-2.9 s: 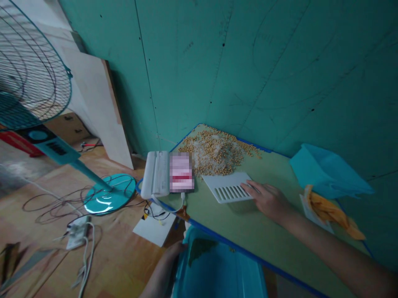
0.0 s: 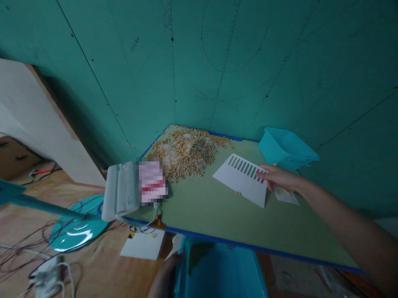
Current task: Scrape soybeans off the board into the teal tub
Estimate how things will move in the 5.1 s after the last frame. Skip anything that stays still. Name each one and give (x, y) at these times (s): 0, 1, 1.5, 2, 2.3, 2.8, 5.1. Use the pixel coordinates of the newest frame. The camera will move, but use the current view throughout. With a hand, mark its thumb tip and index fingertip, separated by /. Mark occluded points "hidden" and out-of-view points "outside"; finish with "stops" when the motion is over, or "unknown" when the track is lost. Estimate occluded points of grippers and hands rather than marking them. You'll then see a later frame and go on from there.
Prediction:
white slotted plastic scraper: (244, 178) (217, 211) (213, 193) (202, 173) (205, 176) (239, 158) (214, 190)
teal plastic tub: hidden (221, 286) (218, 284) (219, 282) (219, 281) (217, 272) hidden
right hand: (255, 174)/(254, 175) (239, 207)/(240, 209) (243, 191)/(232, 191) (231, 174)/(221, 174) (233, 177)/(223, 176) (255, 156)/(251, 154) (227, 179)/(226, 181)

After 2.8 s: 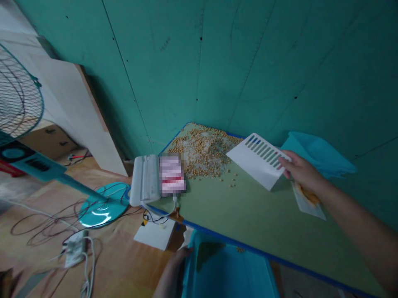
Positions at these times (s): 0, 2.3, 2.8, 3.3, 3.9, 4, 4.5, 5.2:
white slotted plastic scraper: (259, 160) (230, 189) (227, 206) (232, 212) (222, 208) (222, 209) (227, 207) (245, 133)
teal plastic tub: (229, 271) hidden hidden (197, 269) (198, 272) (198, 272) (203, 269) (216, 277)
right hand: (277, 159)/(272, 156) (245, 179)/(243, 181) (239, 192)/(235, 192) (246, 197)/(239, 196) (235, 195)/(230, 195) (236, 196)/(232, 196) (244, 194)/(238, 192) (270, 140)/(265, 140)

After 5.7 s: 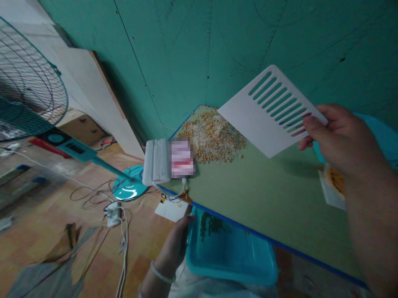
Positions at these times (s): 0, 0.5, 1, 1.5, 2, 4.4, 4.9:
white slotted plastic scraper: (271, 111) (270, 125) (265, 170) (240, 173) (233, 171) (238, 155) (236, 157)
teal plastic tub: (230, 249) (238, 256) (234, 253) (232, 252) (232, 251) hidden (232, 250)
left hand: (198, 217)/(202, 207) (200, 216)/(206, 216) (198, 207)/(202, 207) (199, 214)/(200, 202) (199, 217)/(198, 204) unknown
right hand: (301, 119)/(295, 119) (300, 125)/(299, 124) (290, 164)/(288, 158) (268, 181)/(257, 172) (262, 178)/(253, 171) (255, 157)/(255, 158) (254, 158)/(254, 159)

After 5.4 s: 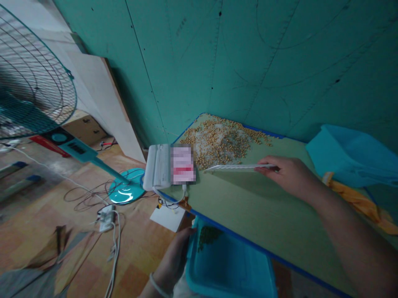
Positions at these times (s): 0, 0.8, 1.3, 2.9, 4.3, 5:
white slotted plastic scraper: (240, 168) (238, 169) (241, 166) (242, 173) (232, 193) (235, 206)
teal plastic tub: (229, 263) (228, 261) (226, 258) hidden (209, 250) (230, 263)
right hand: (258, 169)/(258, 169) (256, 169)/(255, 170) (260, 167)/(261, 170) (257, 169)/(258, 171) (245, 186)/(246, 187) (254, 203)/(255, 203)

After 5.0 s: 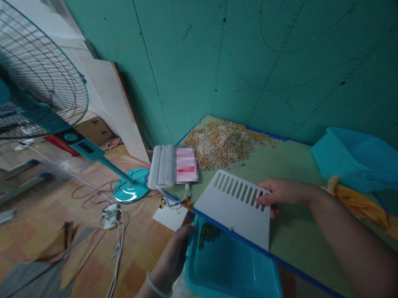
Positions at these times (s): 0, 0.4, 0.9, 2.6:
white slotted plastic scraper: (237, 207) (237, 210) (234, 195) (291, 138)
teal plastic tub: (231, 262) (230, 260) (203, 242) (216, 250)
left hand: (197, 225)/(206, 223) (196, 223)/(203, 218) (174, 218)/(183, 215) (185, 221)/(191, 220)
right hand: (255, 204)/(257, 205) (257, 208)/(256, 210) (251, 187)/(249, 193) (310, 142)/(308, 143)

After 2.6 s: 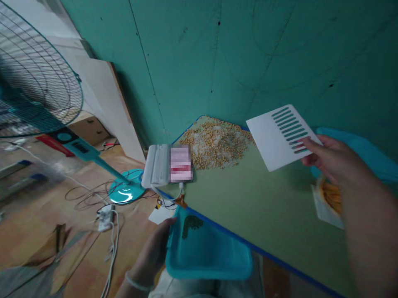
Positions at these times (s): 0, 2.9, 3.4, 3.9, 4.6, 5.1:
white slotted plastic scraper: (282, 137) (237, 177) (230, 206) (248, 160) (245, 165) (243, 168)
teal plastic tub: (209, 248) hidden hidden (230, 263) stops
right hand: (299, 141)/(297, 142) (255, 168)/(255, 174) (247, 195)/(248, 199) (269, 160)/(265, 164) (264, 159)/(263, 165) (261, 161)/(260, 166)

